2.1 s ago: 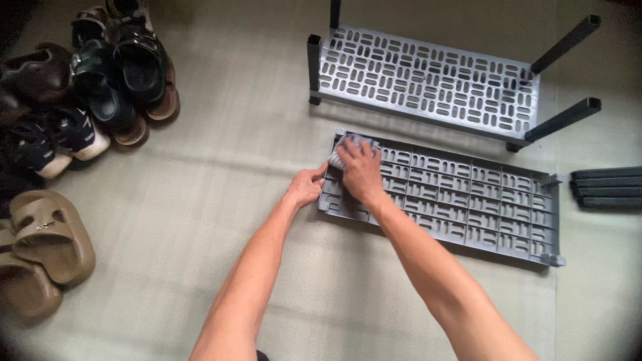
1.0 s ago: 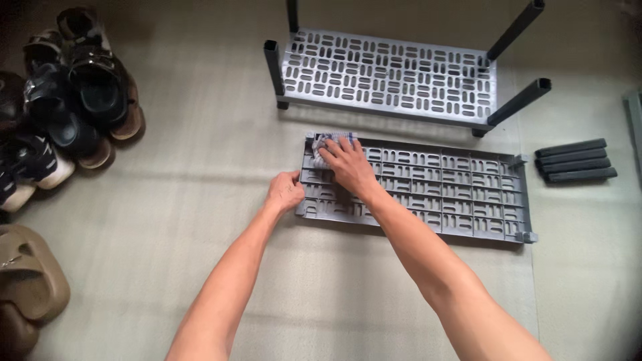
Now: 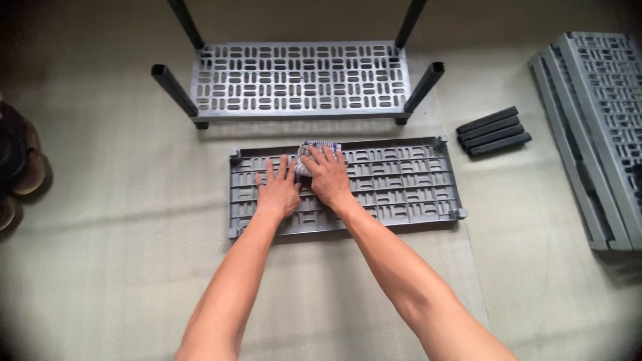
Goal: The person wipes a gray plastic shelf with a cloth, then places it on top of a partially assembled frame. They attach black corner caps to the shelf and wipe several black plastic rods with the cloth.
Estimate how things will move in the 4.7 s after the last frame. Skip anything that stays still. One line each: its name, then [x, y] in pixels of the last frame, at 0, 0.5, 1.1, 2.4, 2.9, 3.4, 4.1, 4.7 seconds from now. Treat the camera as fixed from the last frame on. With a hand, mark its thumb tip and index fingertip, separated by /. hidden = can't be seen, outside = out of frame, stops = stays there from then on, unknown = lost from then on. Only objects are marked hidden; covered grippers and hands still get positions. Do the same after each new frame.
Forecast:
checkered cloth: [316, 157] [408, 151] [378, 147] [393, 182] [393, 149] [404, 176] [376, 203] [336, 216]
gray perforated plastic shelf: [343, 188] [339, 187] [304, 191] [298, 182] [300, 183] [296, 185] [302, 182] [309, 181]
left hand: [299, 187]/[292, 160] [311, 188]/[296, 156] [350, 178]/[342, 154] [359, 179]/[350, 154] [355, 180]/[352, 157] [353, 185]/[344, 154] [323, 193]/[312, 166] [311, 229]/[309, 181]
right hand: [315, 171]/[304, 158] [409, 165]/[403, 146] [379, 161]/[368, 147] [394, 194]/[384, 173] [395, 160]/[383, 142] [409, 180]/[395, 174] [381, 209]/[368, 202] [347, 222]/[337, 210]

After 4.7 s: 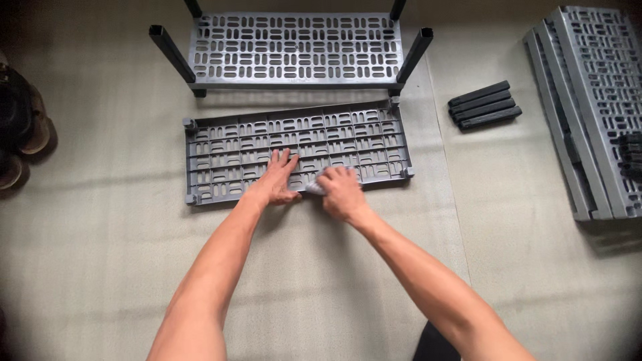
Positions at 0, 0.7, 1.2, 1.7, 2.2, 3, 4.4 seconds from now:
checkered cloth: [321, 185] [338, 182] [294, 189] [338, 178] [262, 190] [221, 196] [225, 142]
gray perforated plastic shelf: [296, 152] [302, 155] [301, 155] [303, 152] [310, 153] [314, 158] [321, 161]
left hand: [298, 199]/[296, 153] [270, 198]/[253, 172] [257, 198]/[255, 173] [253, 195]/[246, 169] [215, 188]/[196, 172] [206, 196]/[204, 179] [209, 201]/[209, 182]
right hand: [332, 190]/[322, 179] [346, 193]/[336, 180] [306, 196]/[289, 187] [340, 188]/[332, 177] [274, 196]/[253, 190] [233, 208]/[212, 203] [233, 153]/[212, 138]

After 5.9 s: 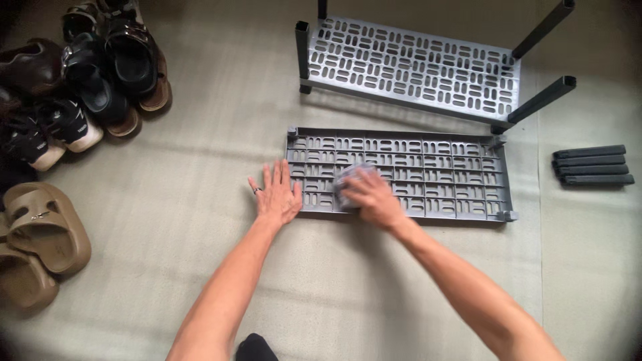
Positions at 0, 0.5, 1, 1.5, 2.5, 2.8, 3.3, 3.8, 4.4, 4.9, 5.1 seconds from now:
checkered cloth: [351, 185] [359, 146] [370, 189] [406, 149] [445, 168] [422, 145] [388, 188] [453, 150] [389, 184] [453, 162] [447, 148]
gray perforated plastic shelf: [398, 175] [398, 173] [393, 176] [388, 174] [392, 168] [392, 168] [369, 168] stops
left hand: [297, 185]/[282, 160] [314, 187]/[311, 162] [309, 189]/[307, 161] [343, 185]/[337, 159] [363, 192]/[353, 162] [361, 192]/[354, 163] [337, 189]/[334, 159] [362, 183]/[351, 155] [350, 185]/[349, 156] [386, 186]/[377, 160] [383, 188]/[379, 162]
right hand: [367, 197]/[343, 191] [357, 165]/[347, 143] [383, 209]/[360, 199] [405, 162]/[399, 141] [446, 181]/[434, 162] [418, 162]/[413, 138] [400, 211]/[376, 196] [445, 163]/[442, 140] [396, 205]/[375, 187] [457, 177]/[444, 154] [441, 165]/[436, 141]

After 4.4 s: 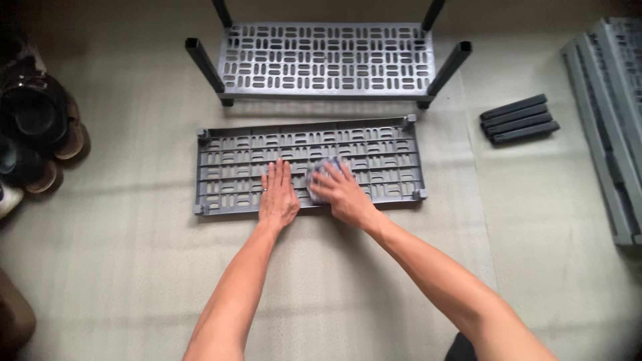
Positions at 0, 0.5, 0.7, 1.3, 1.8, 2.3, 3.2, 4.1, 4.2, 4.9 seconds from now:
checkered cloth: [325, 180] [387, 144] [379, 131] [348, 183] [394, 132] [350, 178] [386, 125] [398, 171] [403, 166] [456, 164]
left hand: [291, 189]/[284, 161] [326, 183]/[313, 159] [324, 186]/[316, 160] [317, 171]/[310, 153] [328, 182]/[321, 160] [319, 183]/[315, 160] [351, 179]/[344, 154] [359, 161]/[354, 157] [375, 157]/[366, 157] [418, 156]/[407, 150]
right hand: [337, 200]/[312, 187] [393, 159]/[375, 139] [376, 150]/[367, 128] [359, 202]/[333, 190] [395, 147]/[383, 127] [358, 198]/[335, 183] [395, 142]/[378, 122] [399, 171]/[392, 158] [404, 168]/[398, 160] [457, 171]/[461, 162]

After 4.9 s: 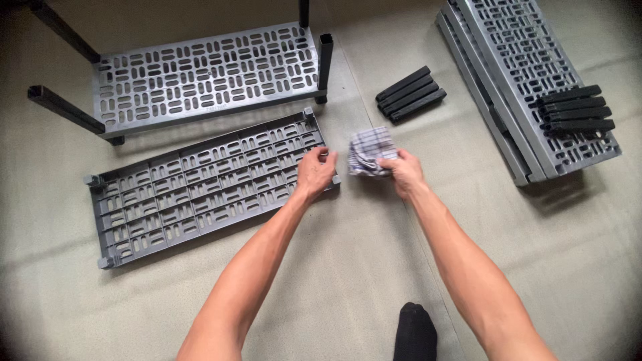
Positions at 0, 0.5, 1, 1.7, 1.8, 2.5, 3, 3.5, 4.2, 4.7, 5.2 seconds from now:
checkered cloth: [371, 152] [385, 154] [397, 167] stops
gray perforated plastic shelf: [211, 189] [219, 188] [220, 196] [180, 219] [181, 214] [196, 173] [203, 175] [115, 160] [90, 118] [109, 97] [150, 94]
gray rack frame with four black posts: [208, 78] [208, 78] [208, 78] [208, 78] [208, 78] [208, 78] [208, 78] [208, 78] [226, 94] [206, 122] [210, 139]
left hand: [334, 153]/[326, 149] [302, 195]/[297, 189] [262, 224]/[266, 211] [232, 218]/[230, 200] [229, 212]/[225, 191] [235, 211]/[241, 210] [229, 207]/[234, 204] [169, 205]/[174, 194] [130, 171]/[130, 163] [145, 154]/[144, 146] [149, 137]/[156, 128]
right hand: [378, 159]/[382, 148] [372, 159]/[382, 141] [332, 190]/[340, 166] [311, 187]/[322, 162] [310, 185]/[322, 165] [322, 172]/[331, 162] [330, 167]/[325, 162] [304, 119]/[297, 128] [328, 82]/[338, 77] [305, 134]/[313, 128] [319, 156]/[314, 147]

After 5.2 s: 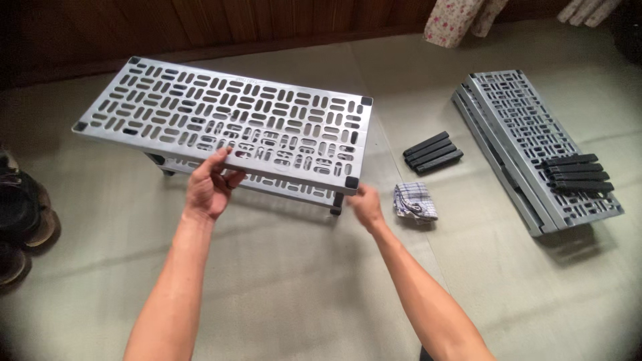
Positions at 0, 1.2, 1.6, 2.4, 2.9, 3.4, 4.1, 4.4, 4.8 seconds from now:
gray perforated plastic shelf: [229, 120] [241, 111] [241, 114] stops
left hand: [221, 152]/[227, 146] [221, 132]/[226, 135] [225, 136]/[230, 137] [228, 138]/[233, 139] [230, 138]/[235, 139] [230, 139]/[236, 139] [225, 138]/[236, 140] [225, 154]/[256, 157] [318, 175]/[318, 184]
right hand: [348, 188]/[343, 181] [354, 139]/[344, 136] [355, 141]/[344, 138] [355, 143]/[344, 139] [354, 146]/[344, 140] [355, 146]/[345, 140] [354, 154]/[357, 142] [364, 158]/[356, 150] [357, 166]/[336, 168]

